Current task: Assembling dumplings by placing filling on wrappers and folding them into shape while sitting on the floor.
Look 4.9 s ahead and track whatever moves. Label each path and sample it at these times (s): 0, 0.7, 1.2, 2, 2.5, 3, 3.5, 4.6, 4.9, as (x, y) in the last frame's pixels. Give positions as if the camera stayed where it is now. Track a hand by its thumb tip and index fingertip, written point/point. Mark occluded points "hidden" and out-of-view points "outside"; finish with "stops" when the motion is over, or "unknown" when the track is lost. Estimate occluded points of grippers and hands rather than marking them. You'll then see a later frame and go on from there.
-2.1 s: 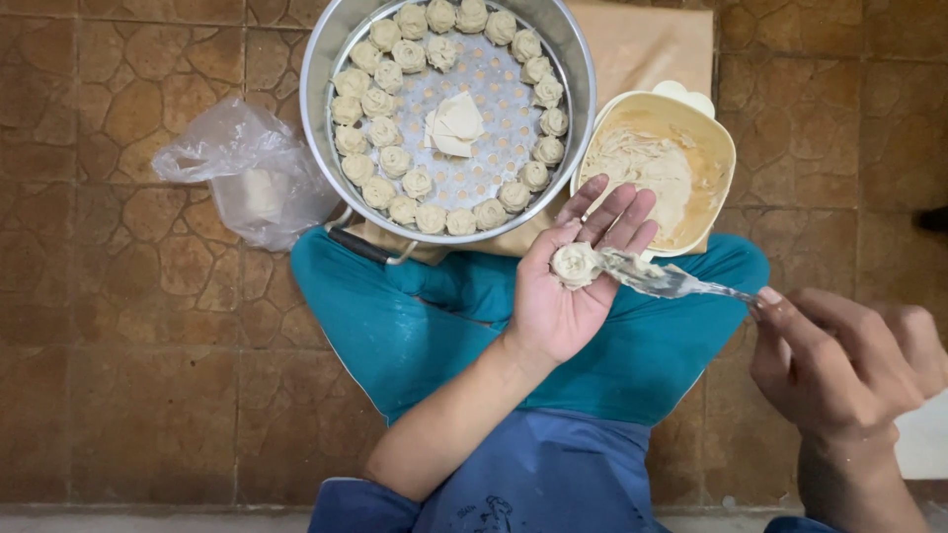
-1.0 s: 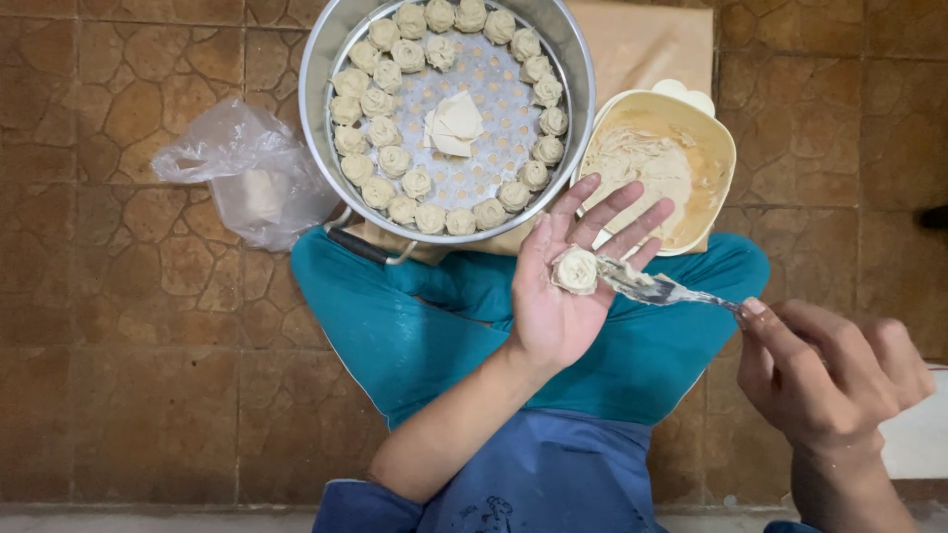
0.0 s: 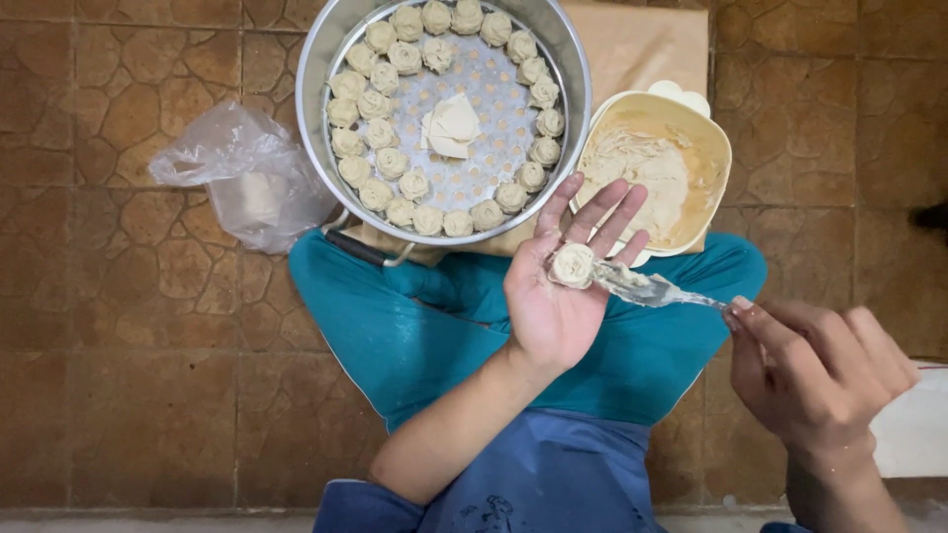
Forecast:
metal fork: (683, 296) (683, 297) (669, 302) (684, 281) (732, 221) (679, 211) (664, 206) (638, 207) (646, 202)
round dumpling with pale filling: (572, 265) (562, 272) (557, 268) (554, 259) (548, 249) (544, 247) (541, 240) (529, 240) (527, 239)
left hand: (556, 230)/(580, 180) (553, 225)/(587, 182) (510, 210)/(571, 178) (512, 206)/(575, 173) (503, 193)/(571, 163) (506, 193)/(566, 167) (505, 188)/(562, 159) (491, 190)/(547, 161) (488, 190)/(543, 161)
right hand: (732, 300)/(743, 315) (740, 306)/(740, 312) (731, 311)/(724, 315) (744, 305)/(748, 311) (774, 230)/(772, 241) (709, 207)/(719, 224) (687, 199)/(704, 221) (664, 206)/(663, 206) (674, 202)/(675, 206)

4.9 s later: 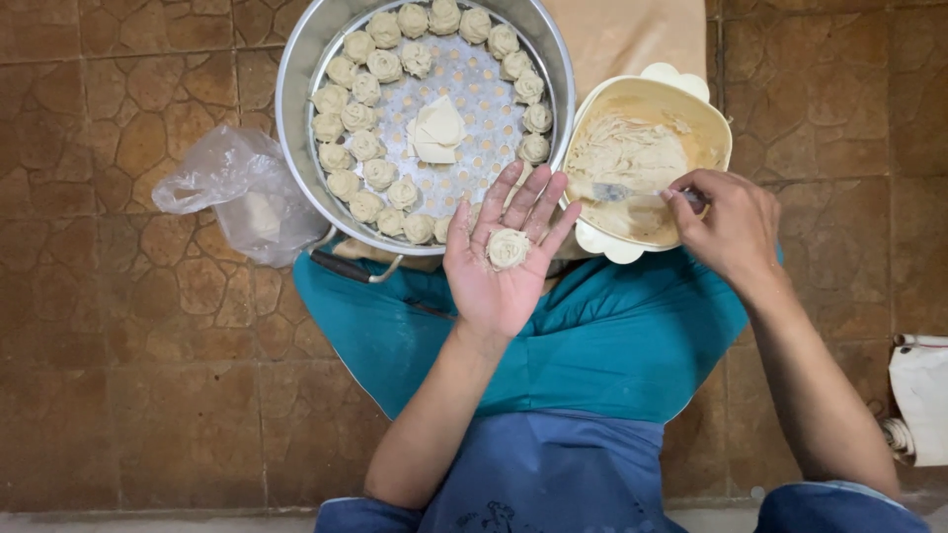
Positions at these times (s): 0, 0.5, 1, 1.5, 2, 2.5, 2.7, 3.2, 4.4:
metal fork: (643, 194) (711, 178) (677, 275) (661, 249) (654, 272) (660, 284) (659, 285) (661, 285) (650, 311)
round dumpling with pale filling: (508, 249) (524, 243) (549, 270) (561, 294) (553, 294) (549, 292) (550, 290) (546, 289) (531, 272)
left hand: (464, 201)/(519, 167) (484, 191)/(542, 154) (501, 210)/(591, 192) (498, 218)/(625, 219) (495, 220)/(617, 210) (498, 222)/(581, 188) (510, 220)/(587, 187) (526, 228)/(576, 182) (522, 225)/(546, 165)
right hand: (672, 193)/(674, 196) (753, 185)/(754, 187) (732, 264)/(734, 271) (701, 233)/(718, 235) (730, 281)/(707, 268) (731, 309)/(721, 288) (734, 315)/(717, 291) (730, 318)/(724, 290) (698, 329)/(708, 326)

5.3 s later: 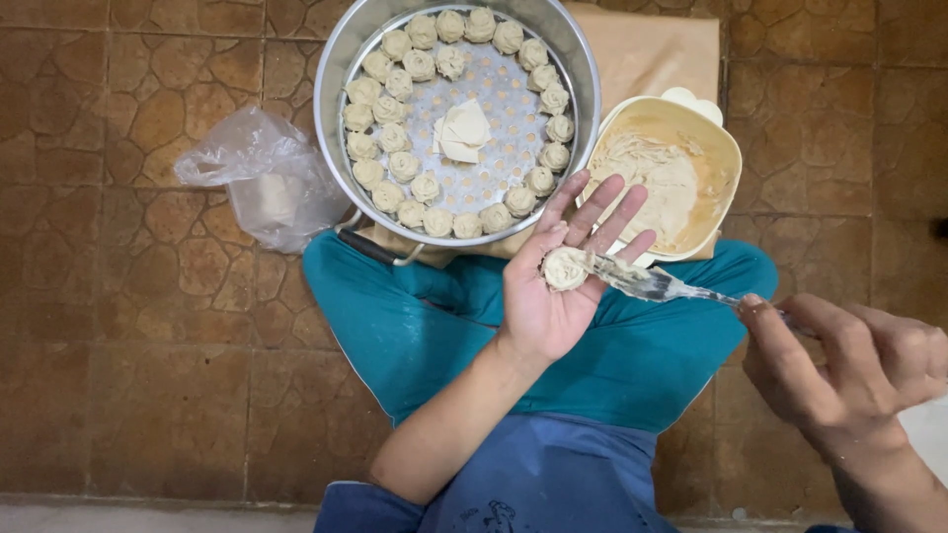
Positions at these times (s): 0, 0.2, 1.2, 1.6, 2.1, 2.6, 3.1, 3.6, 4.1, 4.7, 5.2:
metal fork: (693, 292) (691, 297) (709, 299) (699, 294) (714, 302) (704, 294) (694, 293) (682, 305) (693, 297) (694, 301) (741, 264)
round dumpling with pale filling: (564, 268) (561, 268) (570, 270) (573, 277) (569, 277) (568, 275) (570, 271) (563, 269) (565, 271) (572, 269) (552, 252)
left hand: (564, 221)/(586, 179) (563, 223)/(584, 177) (573, 230)/(594, 178) (568, 238)/(598, 186) (572, 232)/(588, 189) (569, 227)/(587, 190) (553, 229)/(594, 176) (564, 229)/(589, 184) (562, 231)/(588, 182) (553, 224)/(592, 176) (524, 208)/(571, 165)
right hand: (765, 304)/(746, 304) (756, 316)/(750, 312) (776, 314)/(772, 310) (760, 308)/(759, 307) (782, 322)/(777, 318) (763, 310)/(763, 304) (759, 301)/(749, 305) (740, 320)/(739, 315) (753, 309)/(760, 313) (750, 314)/(757, 315) (800, 273)/(801, 292)

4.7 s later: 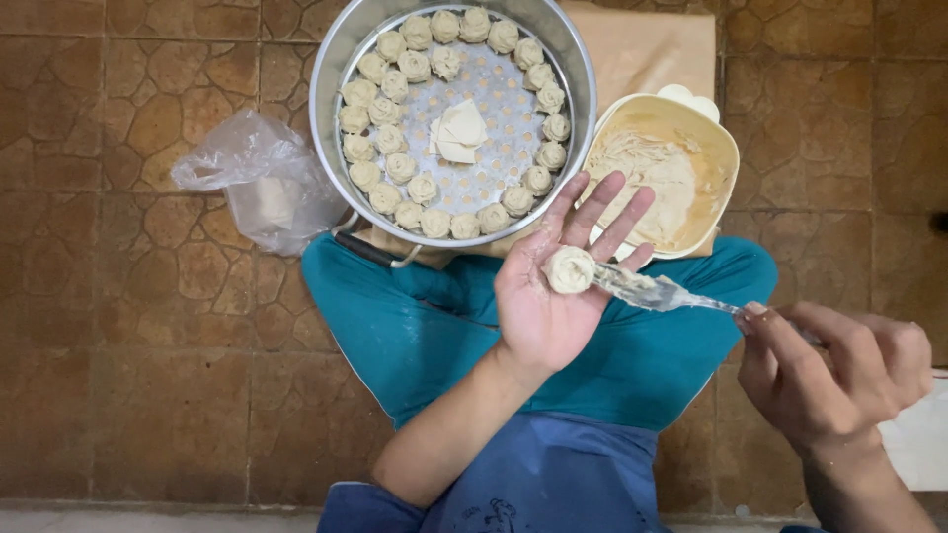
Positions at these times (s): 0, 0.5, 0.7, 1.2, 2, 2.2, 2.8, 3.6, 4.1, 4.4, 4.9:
metal fork: (692, 301) (739, 262) (729, 220) (647, 192) (645, 189) (659, 184) (639, 207) (639, 201) (680, 189) (685, 198) (715, 189)
round dumpling with pale filling: (569, 269) (549, 252) (533, 245) (537, 233) (533, 230) (525, 232) (530, 234) (522, 238) (522, 235) (531, 237) (541, 231)
left hand: (549, 225)/(588, 176) (520, 209)/(567, 165) (504, 203)/(547, 158) (509, 190)/(550, 156) (505, 191)/(544, 157) (497, 192)/(536, 160) (502, 194)/(539, 162) (494, 199)/(530, 160) (496, 193)/(534, 158) (504, 194)/(545, 160) (518, 188)/(557, 158)
right hand: (748, 313)/(755, 314) (799, 271)/(799, 290) (773, 228)/(777, 234) (667, 184)/(680, 208) (671, 193)/(673, 193) (686, 188)/(691, 190) (663, 210)/(669, 210) (664, 207)/(667, 203) (711, 199)/(717, 200) (718, 204)/(721, 205) (744, 190)/(755, 207)

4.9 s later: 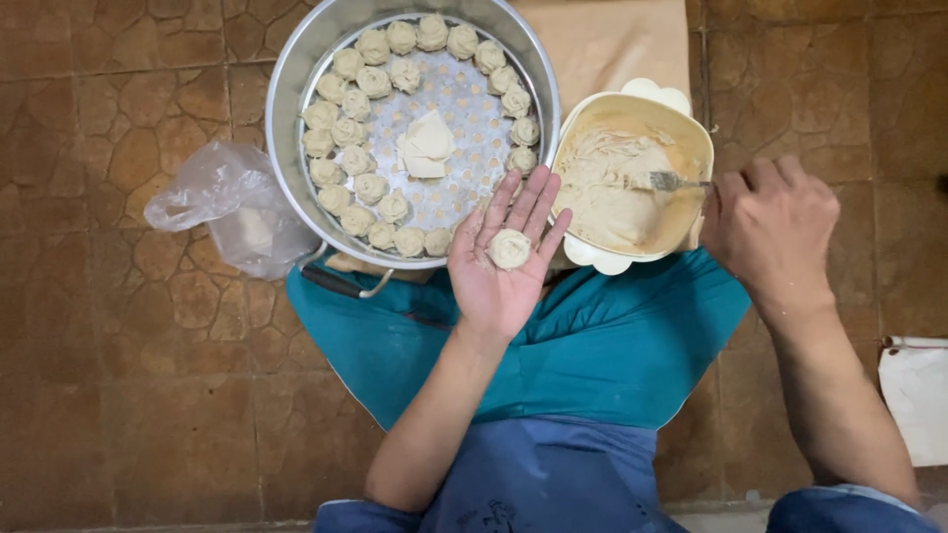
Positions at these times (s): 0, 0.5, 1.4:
metal fork: (690, 184) (662, 179) (690, 173)
right hand: (721, 183)/(733, 201) (691, 177)/(700, 186) (727, 176)/(734, 181)

